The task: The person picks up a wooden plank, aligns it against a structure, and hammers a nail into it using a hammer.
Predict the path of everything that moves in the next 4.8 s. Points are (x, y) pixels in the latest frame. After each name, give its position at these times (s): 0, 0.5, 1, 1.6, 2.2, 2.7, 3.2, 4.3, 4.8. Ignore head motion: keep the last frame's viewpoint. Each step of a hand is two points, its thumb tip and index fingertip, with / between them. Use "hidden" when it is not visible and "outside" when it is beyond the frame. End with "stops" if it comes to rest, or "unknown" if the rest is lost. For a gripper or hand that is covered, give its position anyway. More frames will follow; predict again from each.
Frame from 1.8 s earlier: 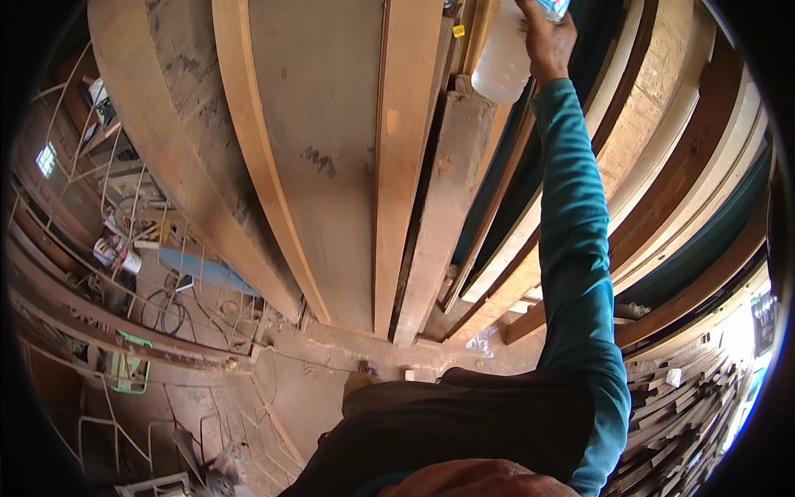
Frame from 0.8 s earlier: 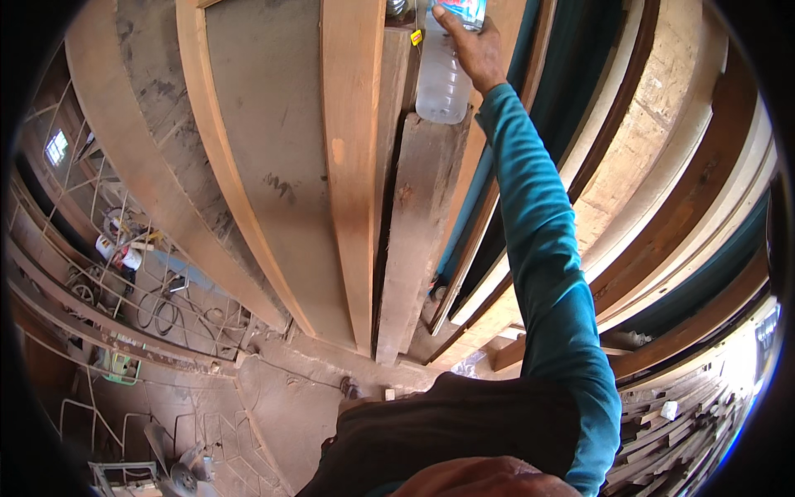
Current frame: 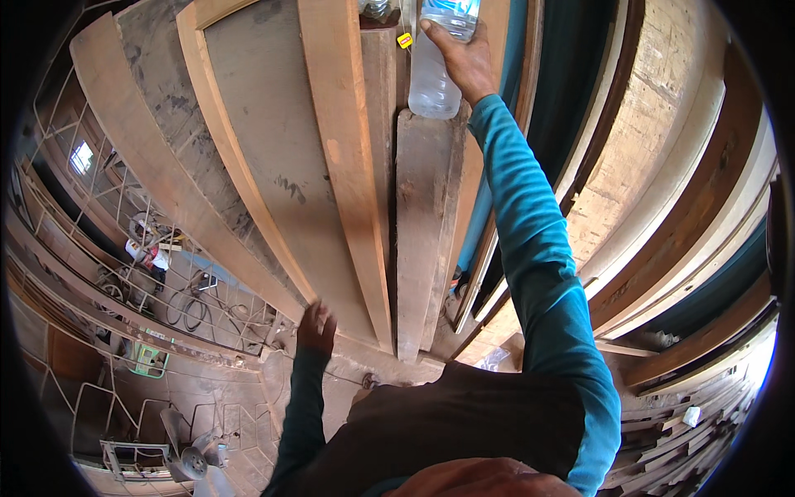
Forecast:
clear plastic water bottle: (440, 60) (436, 53) (424, 54) (433, 58) outside outside outside outside outside
left hand: (334, 321)/(322, 305) (404, 65)/(400, 29) (395, 83)/(396, 42) (361, 126)/(373, 86) (377, 127)/(386, 95) (397, 120)/(399, 101) (406, 120)/(399, 88) (406, 122)/(403, 87) (406, 124)/(405, 95)
right hand: (427, 30)/(463, 22) (419, 38)/(465, 25) (411, 36)/(451, 31) (425, 4)/outside unknown

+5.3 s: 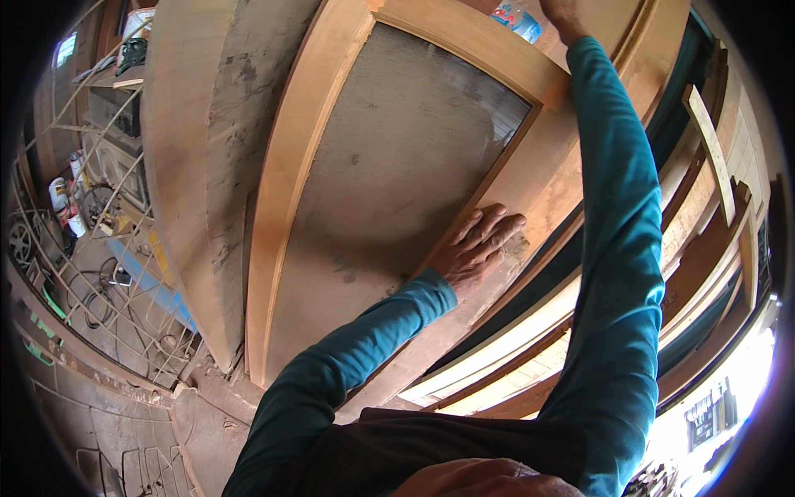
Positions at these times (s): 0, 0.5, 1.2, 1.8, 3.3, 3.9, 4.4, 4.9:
left hand: (495, 258)/(495, 249) (384, 367)/(373, 363) outside outside unknown
right hand: outside (580, 338)/(606, 255) unknown

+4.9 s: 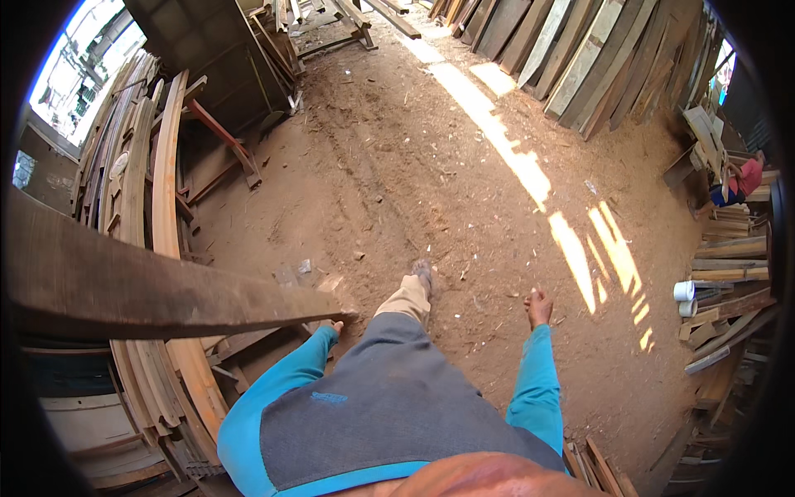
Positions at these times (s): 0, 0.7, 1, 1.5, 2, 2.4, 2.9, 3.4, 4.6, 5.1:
long light wooden plank: hidden hidden (384, 2) (384, 2) (384, 2) (384, 2) outside outside outside outside
left hand: (343, 318)/(335, 320) (438, 104)/(436, 111) (469, 79)/(468, 87) (464, 31)/(462, 36) outside/(445, 3) outside outside outside outside outside
right hand: (531, 291)/(531, 294) (561, 168)/(576, 167) (543, 56)/(547, 61) (526, 89)/(530, 94) (499, 54)/(503, 59) outside (458, 14)/(462, 18) outside outside outside

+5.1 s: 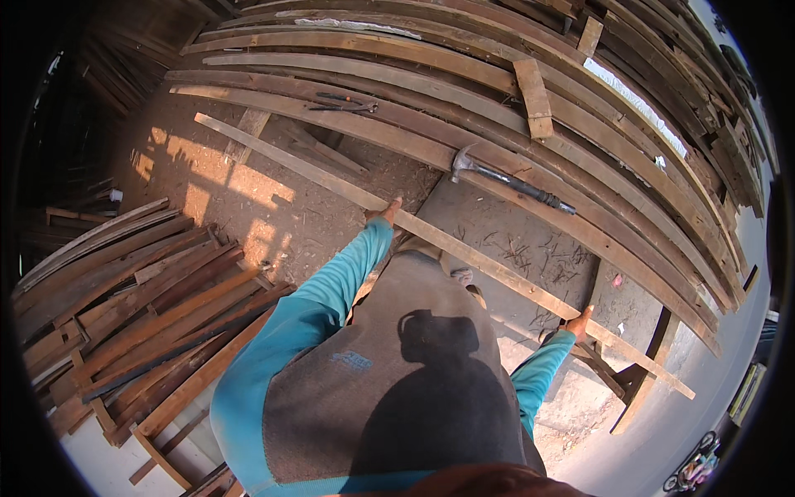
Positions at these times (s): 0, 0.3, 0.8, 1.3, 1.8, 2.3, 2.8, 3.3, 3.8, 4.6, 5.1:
long light wooden plank: (460, 251) (454, 249) (472, 236) (563, 141) (575, 56) (592, 80) hidden hidden hidden hidden hidden
claw hammer: (507, 181) (507, 181) (507, 181) (507, 181) (507, 181) (511, 189) (509, 195) (559, 278) (545, 267) (531, 260) (527, 263)
metal pincers: (344, 103) (344, 103) (344, 103) (344, 103) (344, 103) (344, 103) (344, 103) (344, 103) (339, 108) (377, 22) (405, 36)
left hand: (399, 196)/(377, 206) (395, 203)/(377, 211) (372, 178)/(375, 172) (372, 61)/(375, 62) outside/(422, 1) (524, 105)/(500, 76) (468, 102)/(444, 82) (440, 147)/(437, 129) (347, 121)/(350, 102) (383, 29)/(379, 18) (440, 60)/(434, 49)
right hand: (594, 305)/(580, 318) (588, 309)/(579, 317) (616, 315)/(611, 308) (677, 234)/(675, 227) (678, 132)/(672, 131) (527, 199)/(534, 186) (525, 210)/(529, 200) (548, 287)/(549, 298) (536, 282)/(539, 292) (518, 269)/(518, 284) (514, 275)/(515, 282)

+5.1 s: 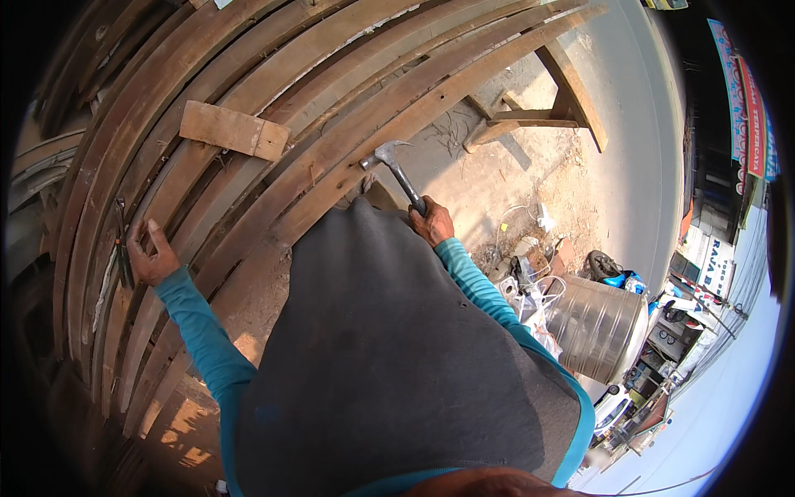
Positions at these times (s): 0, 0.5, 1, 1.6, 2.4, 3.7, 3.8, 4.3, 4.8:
claw hammer: (405, 185) (419, 163) (430, 155) (443, 171) (482, 126) (476, 116) (479, 111) (510, 120) (528, 177)
long brown wooden plank with nails: (317, 157) (317, 157) (308, 164) (312, 170) (380, 144) (264, 240) (266, 238) (296, 227) (402, 238)
left hand: (155, 223)/(141, 223) (288, 209)/(258, 194) (280, 203)/(243, 196) (283, 208)/(248, 199) (277, 259)/(242, 242) (199, 288)/(207, 287) (200, 288)/(207, 287) (206, 306)/(209, 299) (264, 310)/(264, 310)
right hand: (412, 212)/(418, 208) (433, 190)/(438, 184) (440, 179)/(446, 176) (434, 185)/(441, 197) (478, 124)/(459, 129) (507, 67)/(490, 62) (510, 65)/(493, 61) (540, 73)/(520, 62) (548, 141)/(535, 142)

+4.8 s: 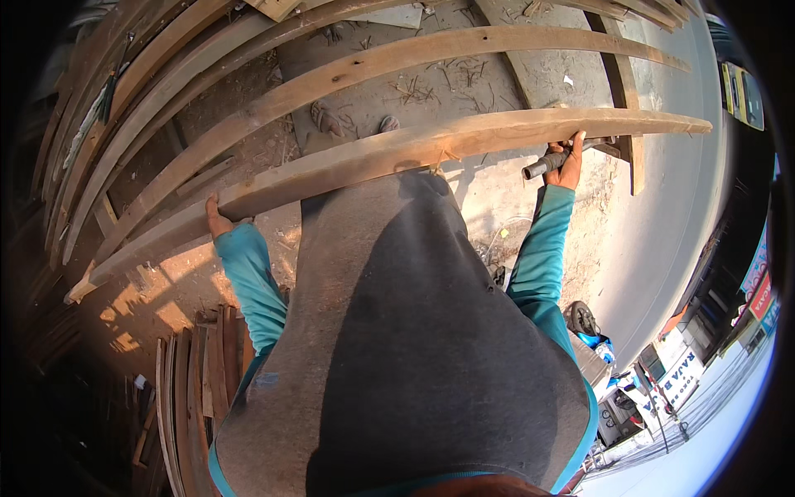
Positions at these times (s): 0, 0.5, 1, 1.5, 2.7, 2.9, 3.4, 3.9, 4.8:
claw hammer: (549, 163) (526, 228) (486, 238) (482, 262) (567, 212) (561, 215) (591, 213) (625, 163) (623, 178)
long brown wooden plank with nails: (379, 157) (361, 125) (364, 125) (362, 163) (558, 132) (551, 124) (497, 98) (565, 97) (553, 73)
left hand: (211, 192)/(215, 196) (226, 176)/(233, 177) (267, 178)/(266, 138) (265, 217)/(271, 175) (532, 146)/(550, 106) (532, 144)/(542, 105) (476, 119)/(454, 94) (535, 119)/(551, 79) (520, 93)/(519, 62)
right hand: (585, 134)/(570, 131) (506, 229)/(504, 230) (464, 247)/(466, 252) (466, 265)/(465, 272) (555, 223)/(551, 229) (550, 229)/(545, 232) (587, 213)/(580, 214) (618, 177)/(614, 174) (618, 185)/(613, 184)

